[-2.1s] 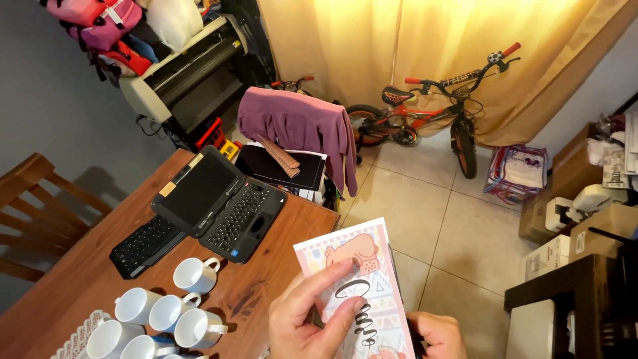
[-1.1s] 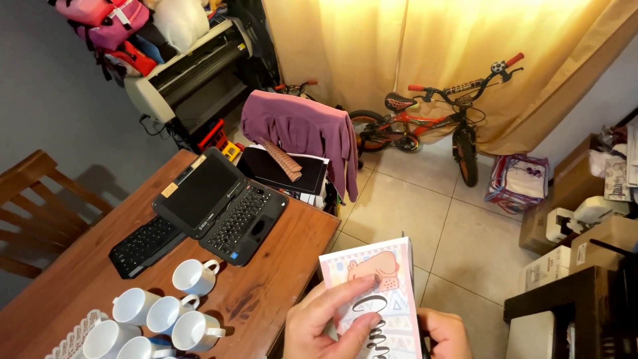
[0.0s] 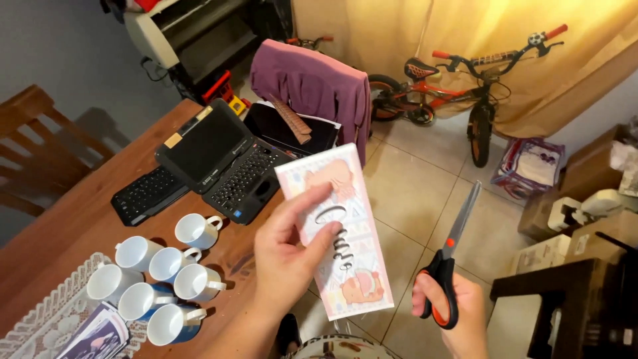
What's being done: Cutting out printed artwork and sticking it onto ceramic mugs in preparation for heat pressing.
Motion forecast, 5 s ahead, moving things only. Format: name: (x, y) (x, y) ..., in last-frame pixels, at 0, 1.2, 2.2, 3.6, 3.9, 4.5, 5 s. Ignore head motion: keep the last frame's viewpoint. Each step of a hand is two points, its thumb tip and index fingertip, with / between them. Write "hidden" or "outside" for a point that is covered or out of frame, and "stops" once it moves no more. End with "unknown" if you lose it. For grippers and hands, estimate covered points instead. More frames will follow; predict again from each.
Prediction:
pink printed transfer sheet with pale blue back: (336, 232) (222, 328) (326, 271) (386, 302) (391, 301) (374, 287) (364, 265)
black and red scissors: (447, 257) (278, 245) stops
white ceramic mug: (137, 253) (137, 253) (140, 253) (363, 334) (365, 328) (351, 314) (360, 295)
left hand: (335, 226)/(324, 189) (203, 341)/(214, 323) (155, 235)/(153, 245) (291, 200)/(277, 178) (333, 252)/(326, 272) (335, 291)/(338, 308) (329, 280)/(350, 282)
right hand: (422, 276)/(416, 289) (295, 248)/(291, 244) (335, 279)/(332, 279) (397, 331)/(374, 317) (404, 326)/(382, 307) (392, 298)/(381, 290) (376, 263)/(370, 262)

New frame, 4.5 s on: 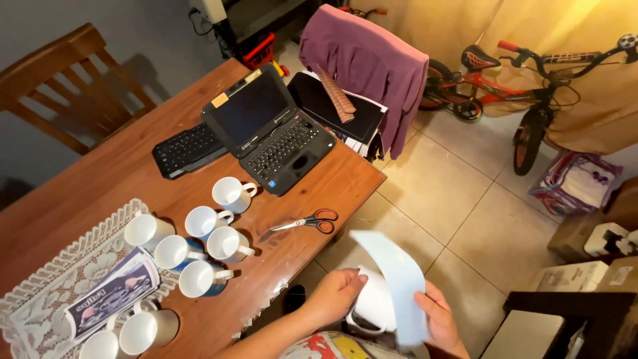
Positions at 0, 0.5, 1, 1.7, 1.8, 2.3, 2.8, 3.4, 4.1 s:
pink printed transfer sheet with pale blue back: (401, 280) (403, 260) (391, 256) (386, 260) (389, 260) (391, 261) (389, 262) stops
white ceramic mug: (375, 302) (400, 292) (388, 283) (391, 279) (395, 279) (401, 278) (399, 277) (397, 278) (392, 276)
left hand: (365, 278)/(364, 295) (368, 268)/(386, 274) (377, 277)/(385, 270) (370, 276)/(385, 266) (371, 277)/(386, 266) (372, 282)/(389, 272) (373, 282)/(391, 270) (374, 284)/(391, 269) (377, 287)/(387, 267)
right hand: (418, 295)/(407, 284) (417, 260)/(408, 257) (395, 281)/(401, 260) (400, 276)/(399, 250) (395, 284)/(401, 249) (392, 291)/(405, 252) (394, 290)/(403, 251) (393, 291)/(403, 251) (385, 294)/(401, 252)

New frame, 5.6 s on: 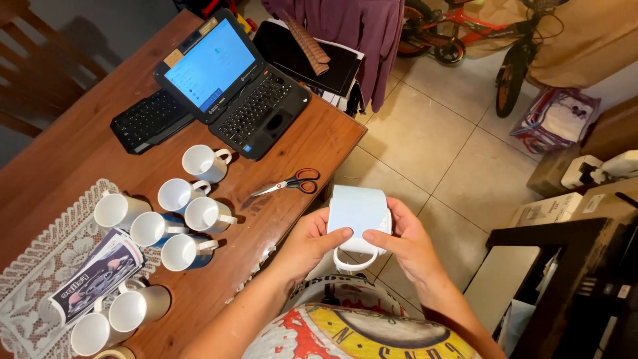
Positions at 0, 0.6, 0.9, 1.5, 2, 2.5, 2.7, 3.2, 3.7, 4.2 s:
pink printed transfer sheet with pale blue back: (358, 210) (358, 210) (361, 206) (356, 207) (257, 198) (206, 221) (203, 223) (238, 201) (247, 199) (262, 199)
white ceramic mug: (359, 222) (359, 223) (359, 222) (357, 220) (260, 204) (211, 226) (207, 226) (243, 211) (250, 206) (264, 206)
left hand: (360, 230)/(362, 216) (358, 234)/(360, 220) (357, 234)/(359, 220) (356, 230)/(357, 217) (259, 213)/(253, 204) (208, 233)/(201, 225) (205, 230)/(198, 221) (243, 220)/(240, 212) (253, 220)/(253, 205) (258, 219)/(262, 199)
right hand: (362, 236)/(371, 200) (361, 241)/(370, 199) (362, 243)/(373, 199) (361, 235)/(370, 198) (338, 206)/(338, 199) (278, 249)/(276, 244) (274, 248)/(276, 244) (252, 227)/(256, 221) (258, 227)/(280, 173) (271, 222)/(297, 162)

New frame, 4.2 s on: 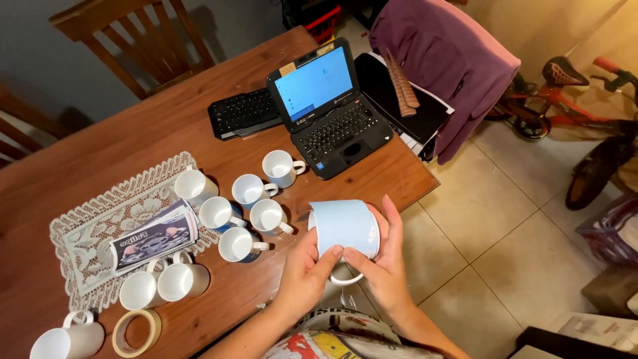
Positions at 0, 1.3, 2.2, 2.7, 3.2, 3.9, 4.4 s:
pink printed transfer sheet with pale blue back: (344, 226) (382, 220) (396, 233) (409, 259) (405, 275) (392, 278) (375, 274)
white ceramic mug: (344, 233) (380, 245) (393, 257) (383, 245) (389, 257) (389, 258) (375, 255)
left hand: (339, 245)/(344, 226) (364, 256)/(374, 241) (374, 259)/(386, 247) (383, 280)/(365, 288) (388, 293)/(373, 295) (378, 282)/(383, 281) (365, 265)/(374, 250)
right hand: (346, 251)/(385, 201) (385, 276)/(406, 211) (392, 283)/(415, 236) (420, 249)/(414, 240) (412, 262)/(420, 274) (390, 281)/(403, 233) (378, 273)/(384, 241)

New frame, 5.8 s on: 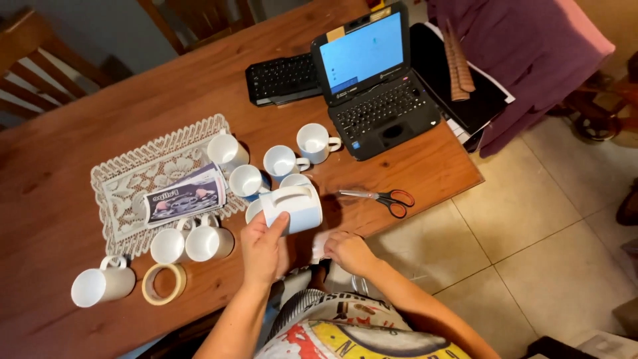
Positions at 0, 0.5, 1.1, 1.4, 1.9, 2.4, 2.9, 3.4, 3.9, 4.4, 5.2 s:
pink printed transfer sheet with pale blue back: (299, 219) (347, 202) (362, 211) (369, 217) (392, 226) (437, 245) (436, 269) (393, 228) (362, 199) (339, 177) (339, 177)
white ceramic mug: (292, 209) (347, 212) (368, 222) (375, 228) (405, 237) (464, 268) (440, 272) (353, 194) (338, 166) stops
left hand: (287, 209)/(287, 212) (345, 222)/(351, 223) (365, 240)/(373, 233) (371, 246)/(378, 241) (400, 256)/(408, 244) (454, 283)/(459, 275) (447, 283)/(426, 298) (370, 206)/(364, 210) (350, 179)/(350, 174) (310, 208)/(300, 218) (190, 181)/(193, 175)
right hand: (325, 253)/(329, 250) (364, 235)/(368, 234) (380, 234)/(409, 229) (396, 233)/(417, 233) (420, 244)/(454, 245) (481, 281)/(518, 291) (454, 289)/(486, 274) (396, 251)/(404, 242) (396, 260)/(401, 258) (394, 235)/(396, 235) (397, 249)/(399, 251)

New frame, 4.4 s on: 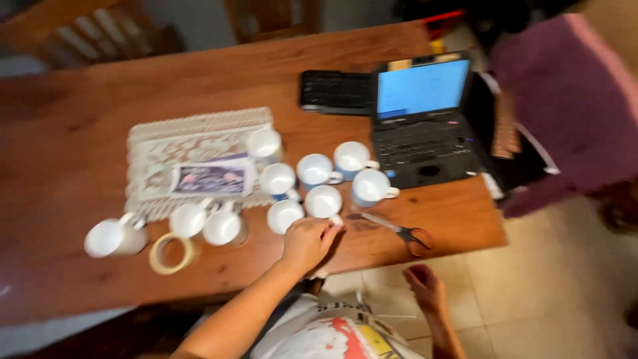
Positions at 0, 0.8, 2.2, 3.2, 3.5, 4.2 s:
black and red scissors: (404, 233) (404, 233) (392, 227) (431, 275) (489, 278) outside
red cartoon car printed sheet: hidden hidden (259, 161) (356, 171) (422, 212) (539, 251)
left hand: (337, 225)/(324, 232) (222, 164)/(226, 159) (255, 135)/(247, 135) (341, 206)/(342, 164) (395, 249)/(400, 204) (501, 347)/(534, 303)
right hand: (405, 272)/(407, 273) (404, 286)/(404, 289) (403, 236)/(405, 224) (426, 278)/(424, 274) (424, 296)/(433, 284) outside

